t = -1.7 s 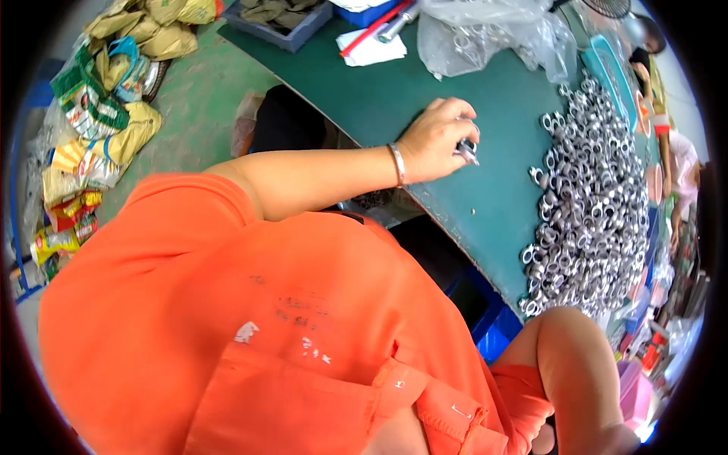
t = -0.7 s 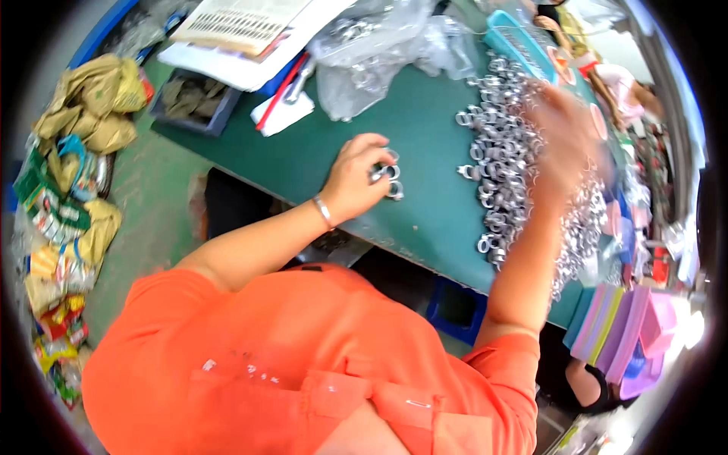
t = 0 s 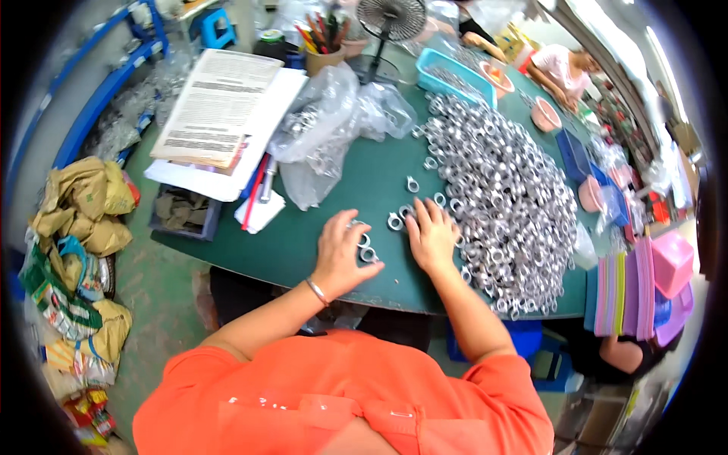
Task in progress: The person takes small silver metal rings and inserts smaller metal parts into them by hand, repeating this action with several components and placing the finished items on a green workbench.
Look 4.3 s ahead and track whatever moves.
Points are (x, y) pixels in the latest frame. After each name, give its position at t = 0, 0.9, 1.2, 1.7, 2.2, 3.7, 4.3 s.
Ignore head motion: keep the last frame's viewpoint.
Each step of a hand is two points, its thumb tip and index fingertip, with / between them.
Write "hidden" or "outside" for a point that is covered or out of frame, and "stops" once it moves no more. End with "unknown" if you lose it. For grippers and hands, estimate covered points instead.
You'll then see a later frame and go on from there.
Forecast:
silver metal ring: hidden (445, 243) (428, 250) (369, 306) (364, 313) hidden hidden
silver metal ring: hidden (388, 283) (388, 283) (388, 283) (388, 283) (389, 284) (367, 309)
left hand: (376, 264)/(368, 226) (369, 269)/(351, 218) (352, 261)/(343, 239) (360, 307)/(362, 299) (359, 322)/(364, 307) (339, 309)/(343, 305) (358, 318)/(357, 313)
right hand: (408, 220)/(418, 201) (445, 252)/(446, 234) (427, 256)/(434, 253) (370, 318)/(365, 311) (375, 310)/(363, 300) (393, 291)/(393, 285) (376, 304)/(367, 292)

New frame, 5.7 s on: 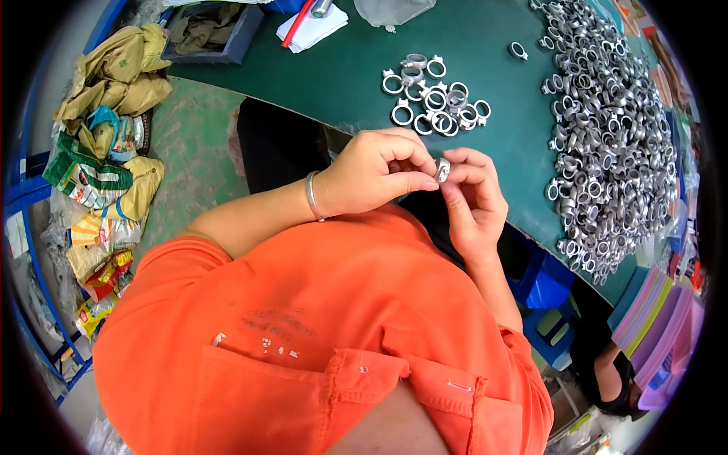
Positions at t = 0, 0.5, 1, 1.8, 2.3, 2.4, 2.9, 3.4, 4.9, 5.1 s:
silver metal ring: (424, 124) (424, 124) (424, 159) (416, 169) hidden hidden hidden hidden hidden hidden
silver metal ring: (442, 122) (442, 122) (442, 122) (442, 122) (424, 135) (415, 146) (412, 170) hidden hidden hidden
silver metal ring: (456, 99) (456, 99) (456, 99) (456, 99) (456, 99) (456, 99) (456, 99) (456, 99) (466, 111) (474, 119)
silver metal ring: (412, 75) (412, 75) (412, 75) (412, 75) (412, 75) (412, 75) (412, 75) (412, 75) hidden (430, 87)
silver metal ring: (415, 91) (415, 91) (415, 91) (415, 91) (415, 91) (415, 91) (415, 91) (415, 91) (429, 98) (434, 102)
silver metal ring: (392, 83) (392, 83) (392, 83) (392, 83) (392, 83) (392, 83) (392, 83) (392, 83) hidden (413, 100)
left hand: (426, 183)/(430, 175) (381, 172)/(381, 170) (413, 170)/(415, 163) (400, 174)/(402, 158) (393, 167)/(393, 161) (397, 163)/(400, 160) (399, 176)/(400, 170) (378, 149)/(380, 140) (415, 113)/(433, 84) (419, 120)/(431, 87)
right hand: (442, 181)/(446, 172) (426, 165)/(424, 154) (418, 176)/(426, 169) (425, 185)/(435, 156) (419, 147)/(426, 142) (419, 160)/(427, 155) (425, 170)/(421, 151) (403, 137)/(407, 123) (461, 123)/(469, 103) (472, 124)/(482, 109)

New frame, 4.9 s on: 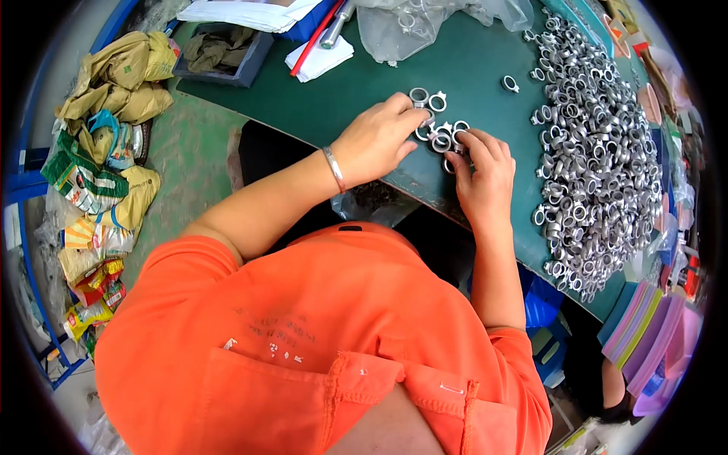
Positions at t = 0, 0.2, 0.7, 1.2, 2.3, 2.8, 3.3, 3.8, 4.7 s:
silver metal ring: (458, 143) (465, 151) (445, 187) (430, 198) hidden hidden hidden hidden hidden
silver metal ring: (450, 165) (450, 165) (450, 165) (450, 165) (422, 182) (397, 201) hidden hidden hidden
silver metal ring: hidden hidden hidden hidden (453, 162) (453, 162) (431, 182) (406, 197) hidden
silver metal ring: hidden (426, 122) (427, 121) (427, 121) (427, 121) (427, 121) (427, 121) (427, 121) (418, 169)
left hand: (411, 145)/(428, 117) (414, 152)/(427, 121) (420, 190)/(424, 183) (420, 189)/(415, 183) (405, 188)/(408, 185) (390, 206)/(395, 189) (410, 195)/(411, 192) (388, 197)/(391, 194) (404, 181)/(408, 172)
right hand: (453, 154)/(461, 135) (463, 156)/(473, 142) (446, 184)/(452, 171) (435, 196)/(432, 198) (441, 178)/(439, 166) (405, 224)/(404, 215) (429, 194)/(434, 191) (408, 214)/(412, 203) (421, 180)/(423, 176)

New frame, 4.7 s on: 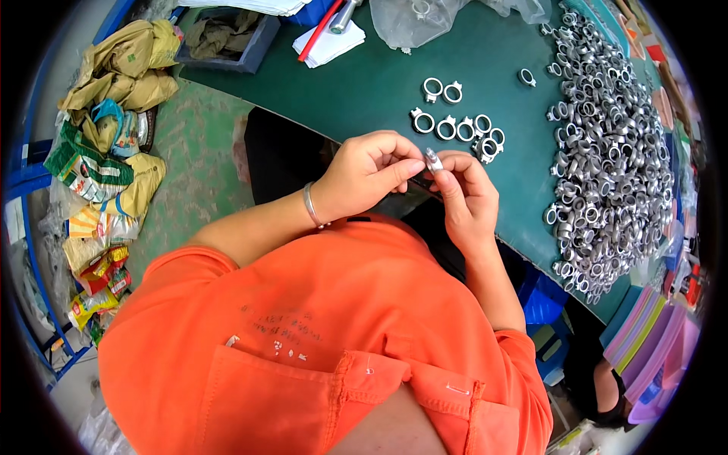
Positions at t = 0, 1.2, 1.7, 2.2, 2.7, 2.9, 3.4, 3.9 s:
silver metal ring: (432, 162) (421, 183) hidden hidden hidden hidden hidden hidden
silver metal ring: (446, 130) (446, 130) (442, 140) (430, 175) hidden hidden hidden hidden
silver metal ring: (423, 122) (423, 122) (423, 122) (423, 122) (423, 122) (419, 131) (423, 165) hidden
left hand: (416, 173)/(421, 164) (411, 188)/(411, 167) (395, 179)/(399, 174) (414, 184)/(420, 179) (376, 169)/(378, 166) (391, 162)/(395, 157) (408, 176)/(413, 170) (398, 165)/(401, 159)
right hand: (434, 173)/(436, 168) (432, 198)/(447, 177) (444, 148)/(448, 138) (428, 183)/(431, 175) (421, 157)/(419, 146) (428, 143)/(428, 135) (442, 159)/(433, 150) (458, 148)/(462, 140)

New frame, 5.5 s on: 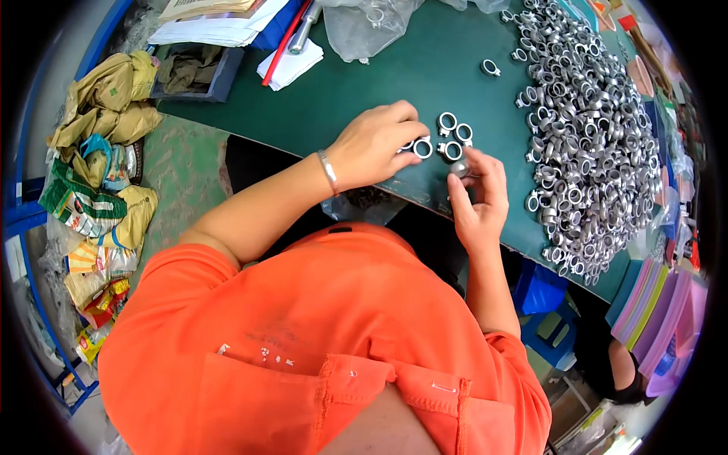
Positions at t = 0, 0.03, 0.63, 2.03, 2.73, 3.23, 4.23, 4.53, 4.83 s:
silver metal ring: (458, 168) (457, 173) (425, 184) hidden hidden hidden hidden hidden hidden
silver metal ring: (452, 150) (452, 150) (452, 150) (410, 186) hidden hidden hidden hidden hidden
silver metal ring: (422, 148) (422, 149) (422, 150) (422, 150) (422, 149) (412, 191) hidden hidden hidden
silver metal ring: (405, 143) (404, 144) (402, 142) (402, 142) (402, 142) (402, 142) (399, 184) (395, 192) (373, 213)
left hand: (419, 151)/(426, 129) (418, 156)/(423, 134) (416, 198)/(421, 189) (400, 197)/(398, 195) (373, 210)/(378, 201) (401, 205)/(400, 195) (384, 189)/(383, 184) (383, 198)/(383, 187) (369, 215)/(371, 204)
right hand: (452, 175)/(458, 160) (450, 180)/(457, 161) (428, 198)/(430, 191) (412, 199)/(425, 165) (425, 164)/(429, 153) (424, 191)/(429, 182) (401, 196)/(403, 189) (398, 198)/(409, 182) (386, 219)/(388, 211)

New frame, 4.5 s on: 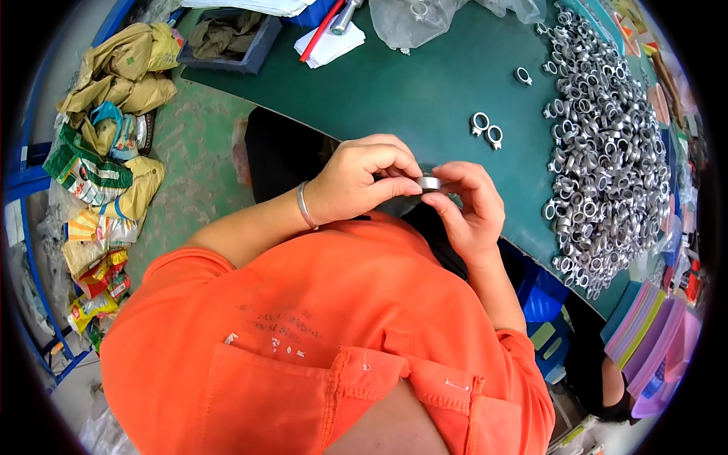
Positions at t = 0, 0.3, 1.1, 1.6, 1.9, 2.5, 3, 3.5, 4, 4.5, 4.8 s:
silver metal ring: (428, 183) (404, 202) hidden hidden hidden hidden hidden hidden hidden hidden hidden
silver metal ring: (480, 122) (480, 122) (430, 169) (425, 178) (407, 189) hidden hidden hidden hidden hidden hidden
silver metal ring: (495, 134) (495, 134) (495, 134) (495, 134) (495, 134) (430, 170) (424, 182) hidden hidden hidden hidden
silver metal ring: (523, 75) (523, 75) (523, 75) (523, 75) (523, 75) (523, 75) (523, 75) (523, 75) (523, 75) (523, 75) (494, 78)
left hand: (412, 188)/(413, 177) (395, 204)/(399, 193) (412, 180)/(416, 171) (412, 186)/(417, 173) (395, 193)/(399, 184) (420, 181)/(423, 171) (404, 177)/(401, 170) (623, 427)/(632, 360) unknown
right hand: (427, 190)/(441, 175) (411, 210)/(416, 202) (452, 164)/(457, 148) (420, 186)/(435, 166) (425, 192)/(436, 174) (437, 180)/(440, 170) (415, 195)/(427, 175) (455, 168)/(454, 165) (532, 27)/(556, 24) (520, 51)/(527, 42) (487, 89)/(494, 71)

